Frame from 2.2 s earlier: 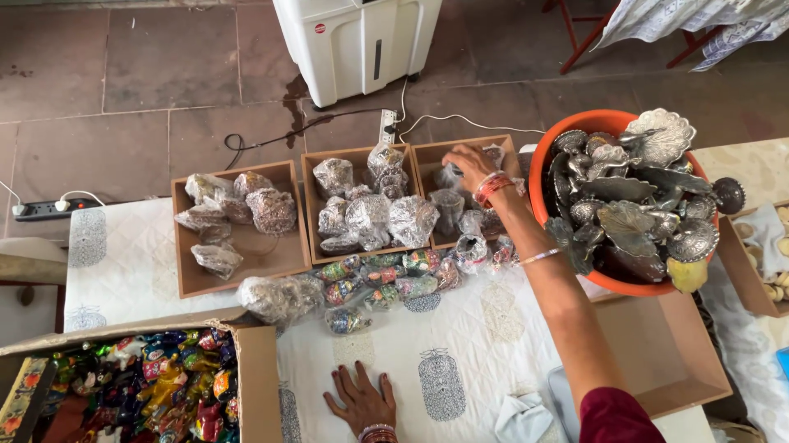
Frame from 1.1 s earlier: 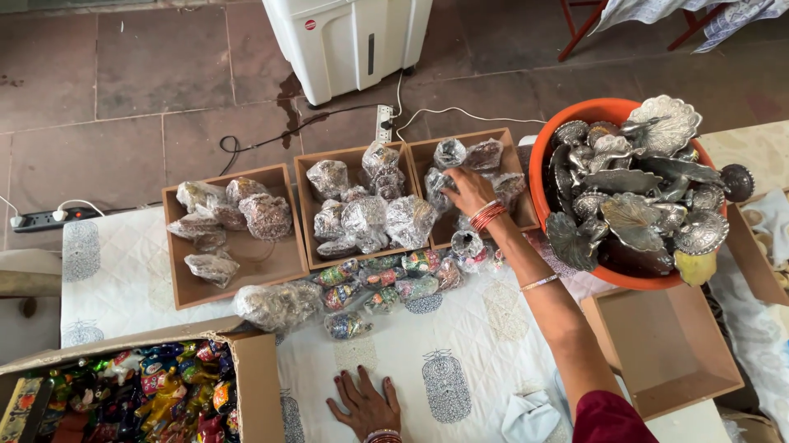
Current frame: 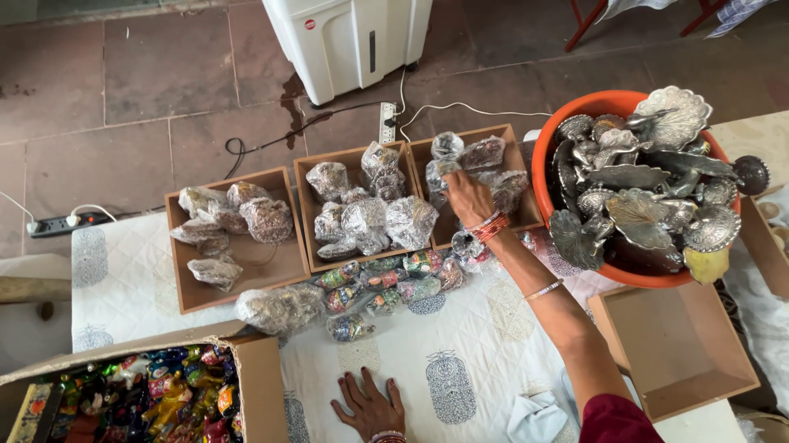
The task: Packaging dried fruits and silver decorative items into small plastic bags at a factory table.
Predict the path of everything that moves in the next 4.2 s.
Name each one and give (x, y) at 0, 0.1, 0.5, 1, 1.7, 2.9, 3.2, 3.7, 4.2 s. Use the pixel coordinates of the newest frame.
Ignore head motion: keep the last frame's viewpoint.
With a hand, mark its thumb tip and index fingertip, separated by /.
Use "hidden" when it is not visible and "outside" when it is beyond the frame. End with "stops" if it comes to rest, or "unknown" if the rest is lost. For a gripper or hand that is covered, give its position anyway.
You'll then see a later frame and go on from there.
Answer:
plastic-wrapped silver cup: (466, 246) (466, 246) (466, 246) (466, 246) (489, 168) (471, 158) (465, 159) (470, 169) (473, 168)
right hand: (443, 188)/(451, 178) (446, 187)/(450, 185) (451, 186)/(441, 181) (459, 207)/(455, 196) (500, 164)/(500, 148) (479, 156)/(478, 143) (474, 156)/(470, 143) (481, 169)/(485, 159) (476, 165)/(482, 138)

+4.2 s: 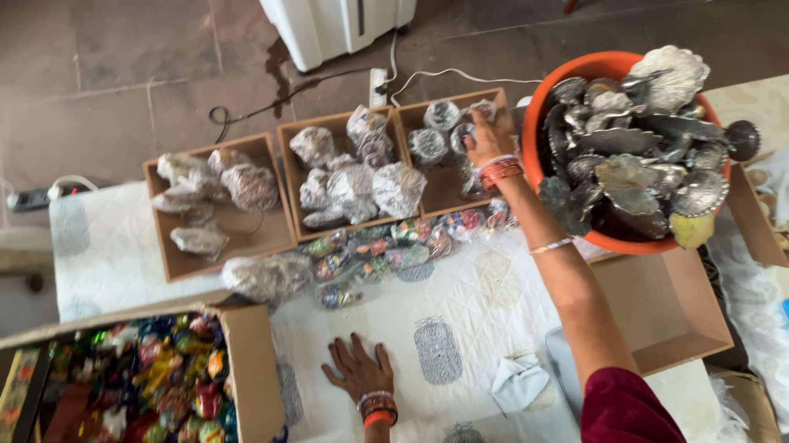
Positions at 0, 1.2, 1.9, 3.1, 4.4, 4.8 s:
plastic-wrapped silver ornament: (398, 190) (398, 190) (398, 190) (442, 173) (443, 180) (452, 172)
left hand: (378, 345)/(351, 335) (385, 354)/(361, 329) (372, 366)/(342, 360) stops
right hand: (468, 136)/(475, 108) (470, 418)/(503, 416) (398, 204)/(400, 162) (443, 176)/(446, 155) (446, 195)/(452, 154) (460, 171)/(463, 145)

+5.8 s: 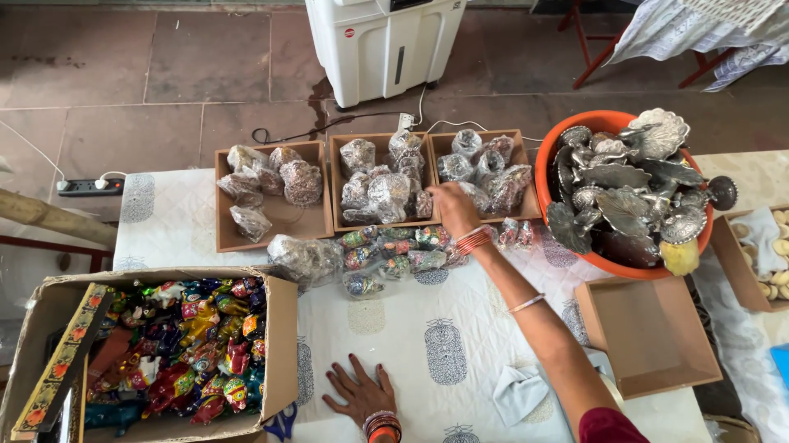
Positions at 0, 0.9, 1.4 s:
plastic-wrapped silver ornament: (388, 196) (443, 204) (459, 191)
right hand: (438, 199)/(429, 190) (445, 202)/(456, 176) (456, 194)/(473, 167)

